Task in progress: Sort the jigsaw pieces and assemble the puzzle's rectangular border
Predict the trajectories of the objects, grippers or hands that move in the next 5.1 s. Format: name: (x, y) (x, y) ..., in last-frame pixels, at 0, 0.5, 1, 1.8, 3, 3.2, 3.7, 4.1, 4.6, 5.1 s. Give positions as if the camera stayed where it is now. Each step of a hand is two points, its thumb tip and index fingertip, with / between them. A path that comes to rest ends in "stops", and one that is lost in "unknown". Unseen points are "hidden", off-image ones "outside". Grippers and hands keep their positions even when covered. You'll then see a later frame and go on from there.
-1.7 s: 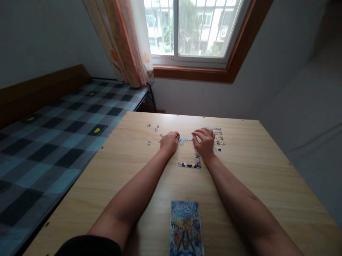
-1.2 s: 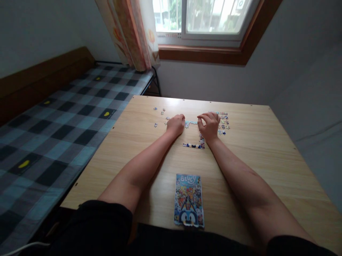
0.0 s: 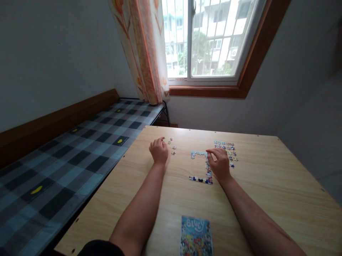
small yellowish jigsaw piece: (169, 142) (169, 142) (168, 144) (168, 148) (168, 148) (168, 148) (167, 147) (172, 146) (196, 154) (197, 154)
left hand: (165, 143)/(165, 139) (163, 146)/(165, 142) (168, 147)/(169, 146) (159, 144)/(161, 141) (168, 149)/(168, 151) (167, 148)/(167, 148) (168, 149)/(168, 150) (172, 148)/(174, 147) (197, 153)/(194, 153) (197, 155)/(196, 152)
right hand: (209, 152)/(206, 153) (208, 153)/(205, 153) (208, 153)/(205, 153) (207, 153)/(205, 153) (207, 153)/(204, 153) (207, 153)/(204, 153) (207, 153)/(204, 153) (208, 152)/(205, 152) (198, 157)/(197, 156) (199, 155)/(199, 155)

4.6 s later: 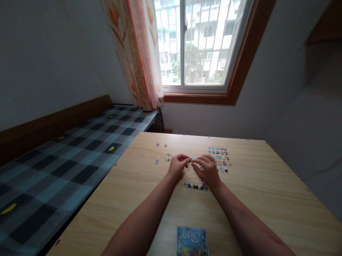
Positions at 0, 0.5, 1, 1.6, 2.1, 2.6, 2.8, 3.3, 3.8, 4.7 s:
left hand: (192, 159)/(189, 160) (192, 161)/(191, 158) (183, 160)/(186, 158) (183, 161)/(188, 162) (183, 161)/(188, 162) (183, 161)/(188, 162) (183, 161)/(187, 160) (187, 161)/(186, 157) (186, 157)/(183, 162) (184, 157)/(179, 164)
right hand: (193, 163)/(192, 163) (194, 161)/(194, 162) (194, 163)/(193, 165) (192, 166)/(191, 166) (191, 166)/(189, 167) (193, 164)/(190, 164) (194, 165)/(193, 166) (195, 164)/(193, 165) (198, 163)/(196, 164) (197, 163)/(199, 170)

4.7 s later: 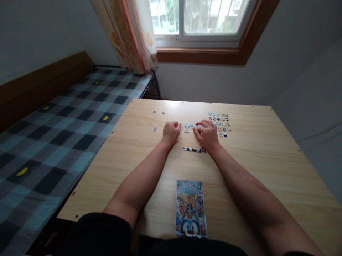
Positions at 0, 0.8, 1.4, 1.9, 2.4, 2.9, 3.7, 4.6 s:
small multicolored jigsaw piece: hidden hidden (165, 128) (166, 130) (186, 131) (187, 132) (184, 135) (185, 135)
left hand: (180, 124)/(176, 131) (159, 115)/(164, 122) (162, 126)/(163, 124) (164, 132)/(165, 131) (188, 132)/(185, 130) (188, 133)/(186, 131) (182, 129)/(179, 131) (182, 128)/(179, 131)
right hand: (194, 129)/(196, 136) (196, 127)/(196, 137) (197, 127)/(197, 137) (196, 127)/(196, 137) (188, 132)/(187, 133) (188, 133)/(186, 134) (186, 135)/(185, 138) (190, 131)/(189, 132)

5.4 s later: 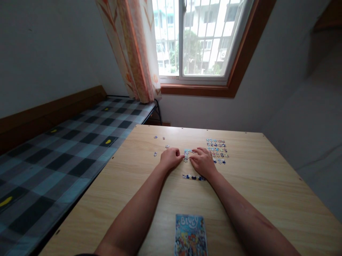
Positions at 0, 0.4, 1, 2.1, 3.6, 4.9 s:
small multicolored jigsaw piece: (164, 138) (164, 138) (164, 138) (164, 138) (165, 143) (178, 159)
left hand: (184, 156)/(179, 158) (183, 156)/(179, 158) (179, 150)/(176, 155) (181, 149)/(179, 154) (177, 152)/(179, 151) (176, 160)/(175, 160)

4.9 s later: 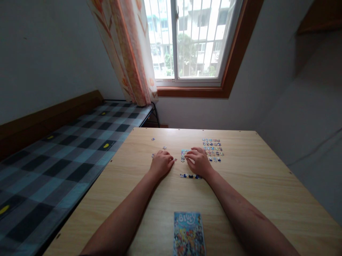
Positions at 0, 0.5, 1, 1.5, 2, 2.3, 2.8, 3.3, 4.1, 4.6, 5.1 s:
small multicolored jigsaw piece: (175, 160) (180, 164) (182, 163) (183, 163) stops
left hand: (174, 160)/(173, 161) (178, 163)/(179, 163) (182, 163)/(182, 163) (182, 163)/(181, 166) (182, 163)/(182, 165) (182, 163)/(181, 165) (183, 163)/(183, 162) (184, 164)/(184, 163) (180, 157)/(180, 160) (180, 154)/(177, 160) (180, 155)/(177, 162)
right hand: (187, 158)/(185, 158) (189, 161)/(182, 160) (188, 161)/(183, 162) (186, 163)/(183, 163) (186, 162)/(184, 163) (186, 162)/(184, 162) (188, 157)/(188, 158) (196, 150)/(194, 151) (195, 152)/(194, 153) (197, 152)/(195, 153) (200, 152)/(197, 152)

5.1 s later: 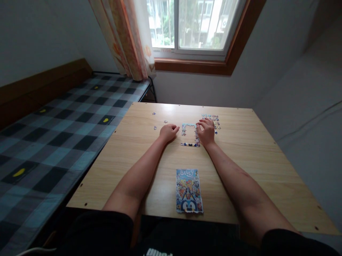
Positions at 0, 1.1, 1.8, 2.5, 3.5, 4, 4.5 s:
small blue-purple jigsaw piece: (154, 114) (154, 114) (154, 114) (154, 115) (153, 119) (157, 121) (165, 126)
left hand: (179, 127)/(176, 133) (130, 117)/(139, 121) (151, 116)/(149, 114) (152, 117)/(153, 116) (151, 120)/(152, 120) (155, 122)/(157, 120) (164, 127)/(164, 126)

